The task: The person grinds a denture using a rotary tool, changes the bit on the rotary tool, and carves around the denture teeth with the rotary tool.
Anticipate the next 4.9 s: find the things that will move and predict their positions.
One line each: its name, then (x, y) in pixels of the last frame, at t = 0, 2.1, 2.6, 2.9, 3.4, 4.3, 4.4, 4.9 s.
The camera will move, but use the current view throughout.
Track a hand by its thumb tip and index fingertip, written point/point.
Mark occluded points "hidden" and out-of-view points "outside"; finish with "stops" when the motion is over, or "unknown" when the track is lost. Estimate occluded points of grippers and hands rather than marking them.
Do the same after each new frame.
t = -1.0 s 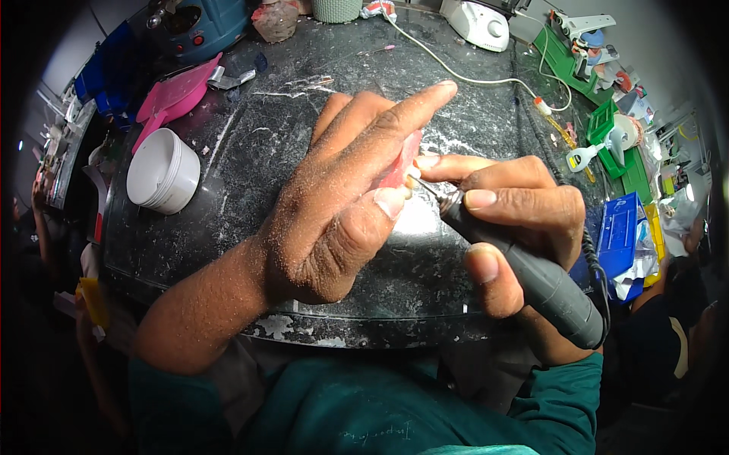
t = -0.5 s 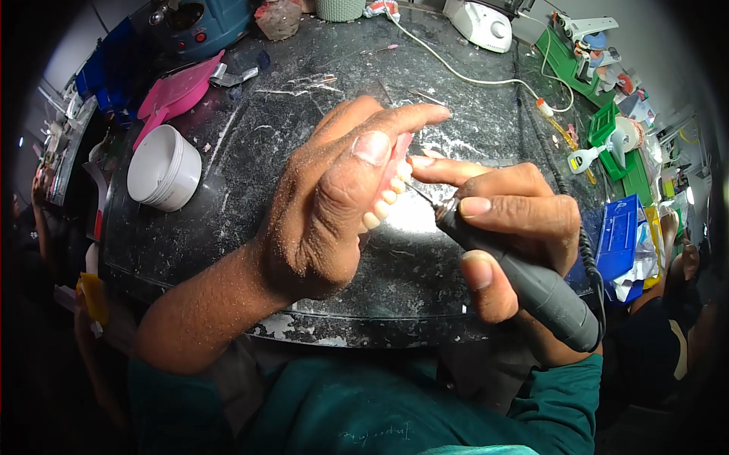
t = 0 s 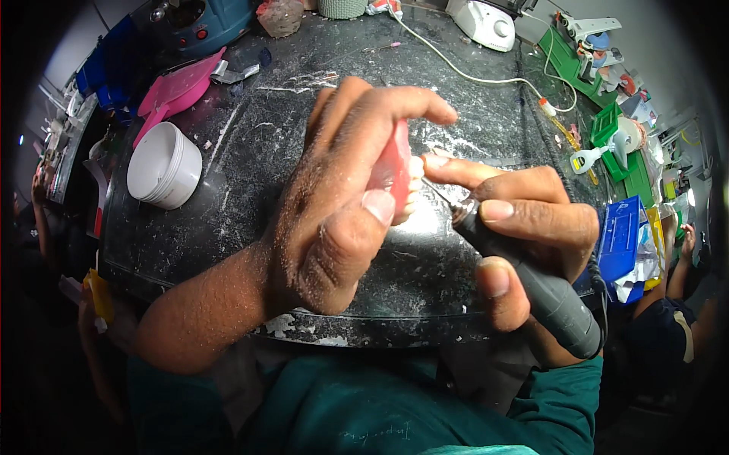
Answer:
left hand: (398, 184)/(420, 109) (401, 243)/(404, 126) (405, 244)/(404, 128) (400, 244)/(402, 127) (404, 247)/(408, 124) (402, 238)/(405, 121) (403, 238)/(406, 123) (415, 218)/(413, 122)

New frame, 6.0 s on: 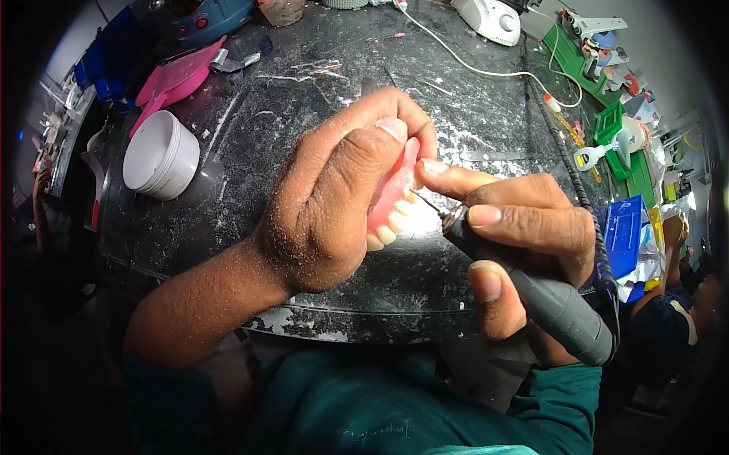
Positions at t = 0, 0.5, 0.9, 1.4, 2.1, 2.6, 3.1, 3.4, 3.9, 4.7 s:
pink denture with white teeth: (393, 196) (392, 195) (378, 194) (373, 195) (371, 194) (372, 194) (384, 186) (388, 186) (394, 140) (396, 139)
left hand: (392, 117)/(417, 160) (390, 118)/(416, 162) (371, 93)/(418, 166) (353, 86)/(421, 169) (347, 88)/(411, 161) (352, 90)/(408, 160) (388, 101)/(406, 161) (387, 105)/(402, 149) (407, 160)/(398, 94) unknown
right hand: (475, 293)/(492, 214) (466, 292)/(486, 215) (477, 283)/(494, 201) (457, 272)/(480, 204) (446, 284)/(467, 213) (452, 276)/(472, 211) (468, 297)/(484, 215) (472, 296)/(493, 217) (488, 300)/(513, 211) (486, 278)/(509, 206)

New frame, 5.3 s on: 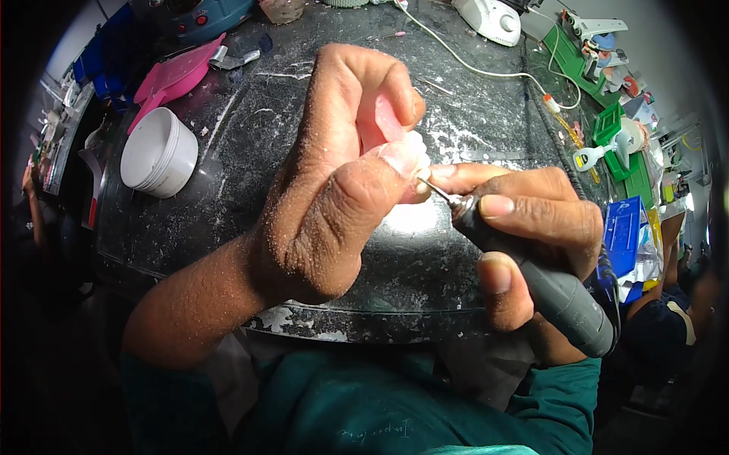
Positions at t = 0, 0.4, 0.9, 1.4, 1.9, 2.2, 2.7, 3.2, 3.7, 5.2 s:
pink denture with white teeth: (401, 136) (401, 138) (399, 131) (436, 128) (438, 132) stops
dark gray rotary tool: (534, 274) (534, 275) (538, 273) (557, 266) (552, 264) (548, 269) (546, 266) (546, 265) (549, 270) (542, 265)
left hand: (413, 161)/(407, 93) (416, 158)/(408, 93) (409, 151)/(404, 90) (412, 173)/(391, 107) (418, 180)/(398, 117) (421, 179)/(405, 118) (421, 180)/(405, 117) (420, 176)/(409, 113) stops
right hand: (488, 280)/(511, 208) (487, 286)/(509, 210) (492, 292)/(516, 203) (507, 271)/(557, 184) (499, 258)/(548, 174) (488, 271)/(542, 194) (483, 266)/(539, 185) (481, 263)/(531, 179) (486, 266)/(534, 191) (477, 263)/(530, 184)

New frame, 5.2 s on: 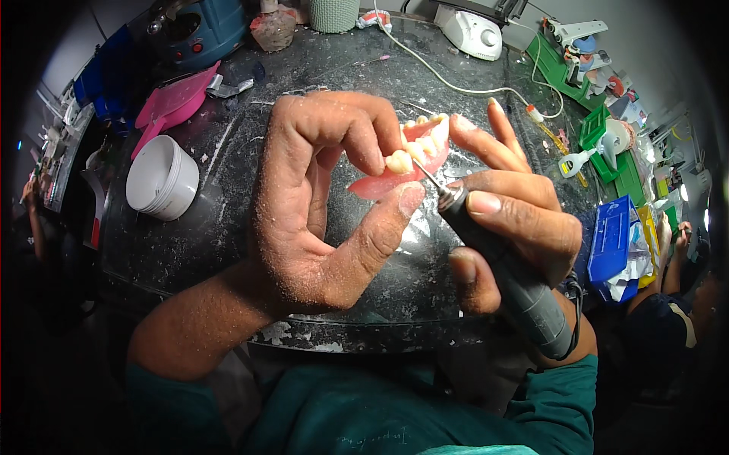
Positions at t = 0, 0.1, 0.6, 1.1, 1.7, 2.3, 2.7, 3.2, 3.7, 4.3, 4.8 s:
left hand: (398, 195)/(377, 141) (397, 196)/(376, 144) (402, 197)/(377, 143) (400, 196)/(379, 145) (399, 201)/(379, 149) (398, 198)/(378, 155) (398, 198)/(378, 155) (398, 195)/(378, 154) (396, 193)/(373, 152) (393, 194)/(365, 171) (393, 196)/(365, 174)
right hand: (449, 271)/(490, 196) (449, 271)/(489, 196) (451, 273)/(492, 203) (455, 272)/(495, 198) (460, 270)/(500, 193) (454, 264)/(492, 194) (453, 264)/(494, 193) (459, 263)/(500, 198) stops

